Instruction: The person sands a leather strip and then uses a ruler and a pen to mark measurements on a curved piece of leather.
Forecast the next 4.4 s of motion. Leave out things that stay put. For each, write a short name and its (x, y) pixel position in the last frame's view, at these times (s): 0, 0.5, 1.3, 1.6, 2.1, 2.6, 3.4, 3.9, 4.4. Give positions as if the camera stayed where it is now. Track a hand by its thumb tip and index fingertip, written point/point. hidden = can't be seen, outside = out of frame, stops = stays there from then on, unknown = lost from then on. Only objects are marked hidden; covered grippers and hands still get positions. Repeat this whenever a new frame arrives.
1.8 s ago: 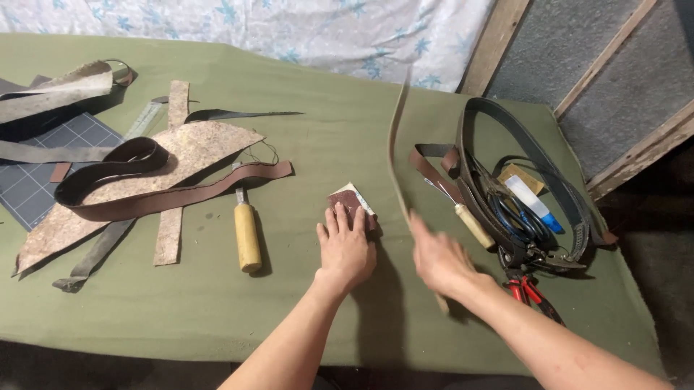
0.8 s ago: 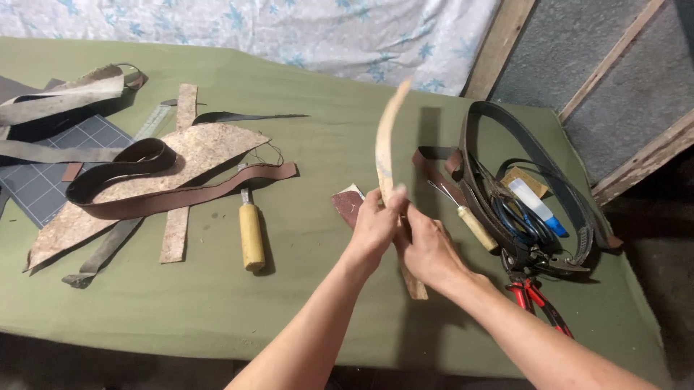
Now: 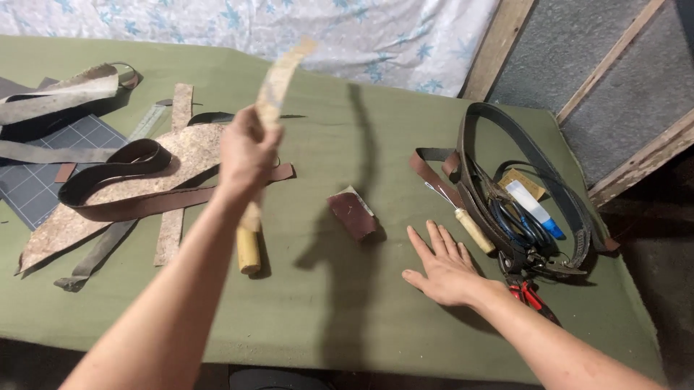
long tan speckled leather strip with blue mark: (260, 135) (241, 166) stops
small glue bottle with blue cap: (532, 208) (532, 208) (532, 208) (532, 208) (532, 208) (532, 208) (532, 208) (531, 205) (561, 188)
left hand: (281, 124)/(260, 108) (286, 195)/(279, 175) (394, 268)/(379, 217) (388, 271)/(380, 224) stops
right hand: (407, 272)/(411, 232) (406, 275)/(411, 232) (403, 275)/(412, 230) (411, 276)/(413, 232) (409, 277)/(414, 231) (417, 273)/(416, 232) (505, 219)/(488, 211) (545, 219)/(547, 207) (571, 177)/(568, 178)

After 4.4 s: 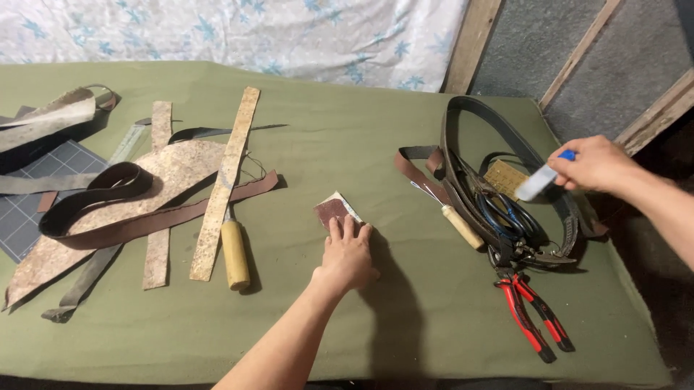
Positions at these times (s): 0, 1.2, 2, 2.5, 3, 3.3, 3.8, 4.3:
long tan speckled leather strip with blue mark: (227, 181) (227, 181) (227, 181) (234, 166) (268, 164) (277, 166) stops
small glue bottle with blue cap: (543, 177) (507, 186) stops
long brown leather strap with black backing: (128, 229) (128, 229) (128, 229) (128, 229) (128, 229) (139, 227) (172, 200) (227, 191)
left hand: (377, 274)/(366, 227) (377, 275)/(366, 231) (373, 244)/(362, 208) (235, 214)/(225, 199) (249, 197)/(235, 189) (177, 228)/(168, 215) (237, 181)/(232, 173) (248, 183)/(236, 164)
right hand: (553, 165)/(550, 165) (543, 193)/(541, 167) (396, 243)/(394, 212) (385, 257)/(392, 221) (386, 259)/(393, 221) stops

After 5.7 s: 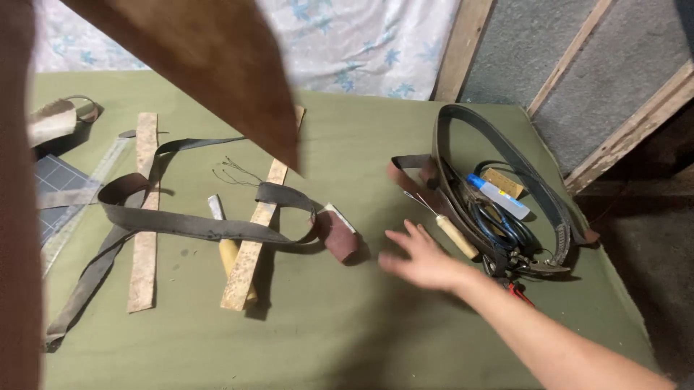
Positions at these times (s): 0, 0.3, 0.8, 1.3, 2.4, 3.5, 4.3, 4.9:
long tan speckled leather strip with blue mark: (264, 208) (264, 208) (264, 208) (264, 208) (199, 178) (133, 197) stops
curved tan leather piece: (184, 38) (293, 129) (326, 168) (296, 185) (373, 228) (371, 225) (359, 193) (358, 196)
clear plastic ruler: (81, 202) (81, 202) (81, 202) (81, 202) (81, 202) (18, 184) (378, 184) (383, 203)
folded reddish-brown sandpaper: (338, 234) (338, 234) (338, 234) (338, 234) (338, 234) (338, 234) (336, 230) (268, 190)
left hand: (50, 69)/(37, 69) (202, 105)/(195, 110) (254, 151)/(267, 160) (237, 154)/(271, 163) (205, 195)/(192, 185) (51, 233)/(45, 236) (343, 212)/(319, 199) (262, 187)/(260, 187)
right hand: (380, 253)/(389, 231) (439, 157)/(380, 183) (417, 190)/(388, 207) (400, 182)/(359, 213) (397, 251)/(387, 247) (396, 246)/(399, 215) (391, 222)/(381, 212) (400, 248)/(402, 237)

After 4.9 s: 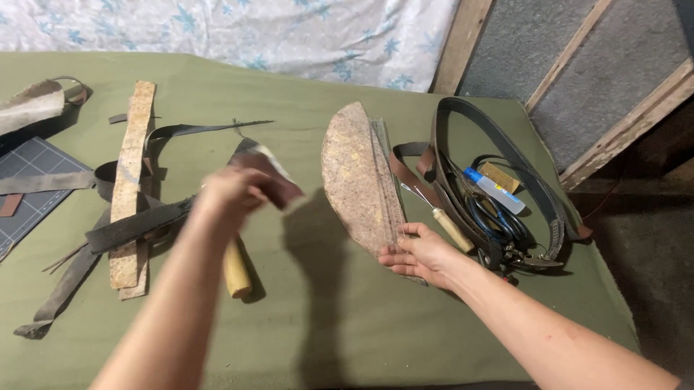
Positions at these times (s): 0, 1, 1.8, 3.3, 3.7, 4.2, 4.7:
curved tan leather piece: (360, 186) (360, 182) (342, 189) (336, 189) stops
clear plastic ruler: (389, 193) (377, 180) (368, 189) (359, 204) (367, 210) (368, 213) (360, 210)
folded reddish-brown sandpaper: (269, 178) (176, 185) stops
left hand: (262, 175)/(260, 174) (351, 212)/(347, 209) (323, 211)/(318, 217) (360, 247)/(352, 226) (363, 266)/(357, 241) (362, 277)/(357, 247) (361, 280)/(355, 235)
right hand: (400, 239)/(402, 228) (396, 235)/(391, 221) (387, 240)/(384, 221) (385, 267)/(380, 248) (388, 268)/(383, 258) stops

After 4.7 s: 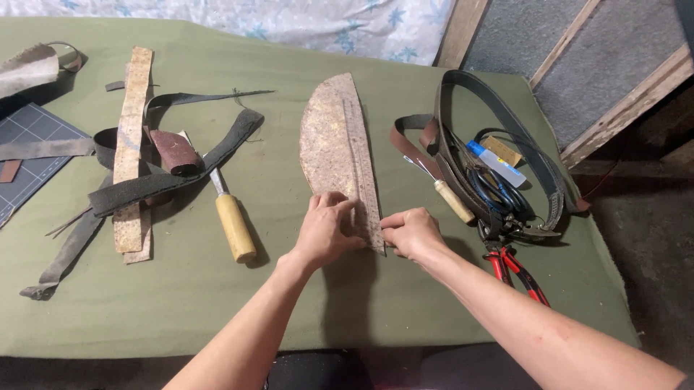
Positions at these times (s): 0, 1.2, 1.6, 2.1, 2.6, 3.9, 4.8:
right hand: (391, 238)/(383, 226) (390, 236)/(380, 227) (390, 233)/(381, 226) (386, 228)/(385, 224) stops

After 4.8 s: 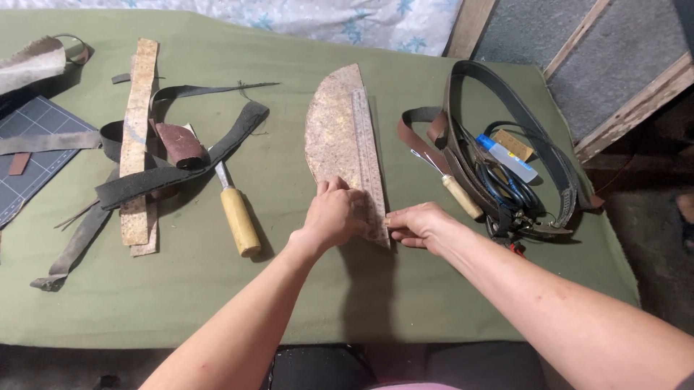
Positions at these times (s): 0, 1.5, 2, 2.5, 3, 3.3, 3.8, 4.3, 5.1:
left hand: (367, 232)/(364, 199) (366, 236)/(366, 182) (367, 235)/(366, 182) stops
right hand: (387, 223)/(387, 219) (389, 228)/(388, 205) (391, 225)/(380, 193) (390, 226)/(381, 193) (392, 225)/(383, 194) (392, 223)/(382, 193) (388, 223)/(378, 188) (414, 214)/(404, 204) (523, 180)/(526, 178)

